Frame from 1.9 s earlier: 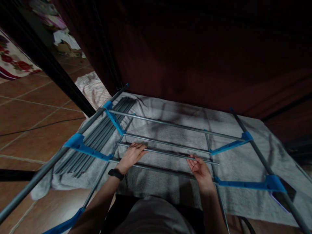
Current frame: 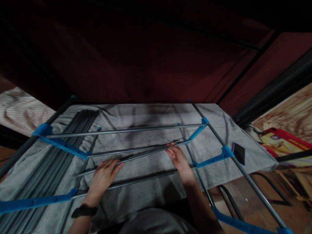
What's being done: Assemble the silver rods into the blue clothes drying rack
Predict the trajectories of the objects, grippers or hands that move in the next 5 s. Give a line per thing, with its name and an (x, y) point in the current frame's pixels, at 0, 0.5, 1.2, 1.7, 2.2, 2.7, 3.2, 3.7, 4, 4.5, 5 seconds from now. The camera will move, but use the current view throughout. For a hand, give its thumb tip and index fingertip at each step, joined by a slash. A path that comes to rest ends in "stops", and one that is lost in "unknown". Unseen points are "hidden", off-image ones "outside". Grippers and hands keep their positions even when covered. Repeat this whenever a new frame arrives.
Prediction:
silver metal rod: (140, 155) (140, 155) (140, 155) (140, 155) (140, 155) (138, 154) (137, 151) (136, 150) (137, 150) (141, 149) (137, 148)
left hand: (122, 166)/(121, 163) (122, 166)/(120, 163) (123, 166)/(120, 163) (121, 167)/(121, 164) (122, 167)/(120, 164) (121, 164)/(120, 161) (120, 160)/(119, 157) (120, 157)/(119, 154) (120, 155)/(120, 153) (120, 154)/(119, 153) (108, 155)/(108, 149)
right hand: (172, 148)/(173, 146) (171, 147)/(173, 145) (171, 146)/(173, 145) (171, 146)/(173, 144) (172, 147)/(173, 144) (175, 146)/(177, 145) (190, 143)/(194, 136) (189, 143)/(193, 136) (189, 143)/(193, 136) (176, 150)/(178, 140) (155, 149)/(149, 145)

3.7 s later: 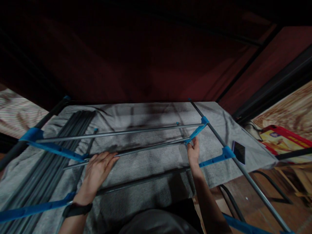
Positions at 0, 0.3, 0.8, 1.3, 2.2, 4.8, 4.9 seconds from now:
silver metal rod: (135, 151) (136, 151) (140, 151) (135, 150) (138, 144) (128, 147) (128, 147)
left hand: (118, 159)/(118, 156) (118, 157)/(118, 154) (118, 156)/(117, 155) (105, 158)/(105, 152) (36, 155)/(70, 150) unknown
right hand: (189, 143)/(193, 136) (189, 143)/(193, 136) (175, 151)/(178, 141) (155, 150)/(148, 146) (158, 147)/(149, 142) (54, 156)/(66, 149) (56, 154)/(66, 151)

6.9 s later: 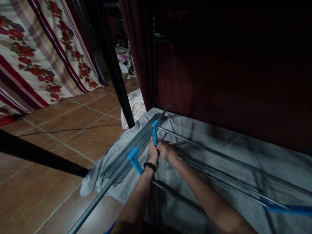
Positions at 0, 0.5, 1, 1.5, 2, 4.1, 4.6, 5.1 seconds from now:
silver metal rod: (201, 168) (204, 169) (204, 166) (208, 167) (204, 166) (208, 169) stops
left hand: (152, 137)/(159, 141) (152, 136)/(157, 142) (152, 134)/(158, 135) (163, 134)/(159, 138) (162, 135)/(159, 139) (164, 128)/(163, 129) (164, 128)/(164, 130) (164, 127)/(163, 133)
right hand: (158, 147)/(158, 147) (159, 148)/(158, 142) (213, 171)/(210, 166) (217, 172)/(214, 171) (218, 174)/(216, 173) (212, 156)/(212, 156) (212, 155)/(213, 158) (210, 152)/(209, 153)

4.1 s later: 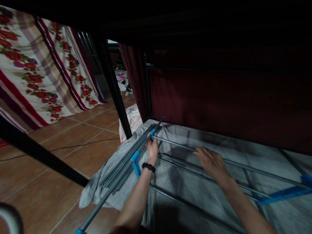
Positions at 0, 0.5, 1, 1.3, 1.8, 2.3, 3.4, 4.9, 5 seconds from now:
left hand: (156, 134)/(156, 136) (157, 134)/(157, 137) (156, 133)/(156, 139) (157, 133)/(155, 138) (157, 133)/(154, 136) (152, 142)/(148, 137) (154, 160)/(154, 158) stops
right hand: (196, 154)/(197, 155) (196, 153)/(198, 156) (194, 151)/(195, 153) (200, 154)/(200, 149) (199, 153)/(204, 153) (213, 172)/(210, 164) (195, 176)/(194, 173) (191, 175)/(193, 177) (191, 175)/(193, 177)

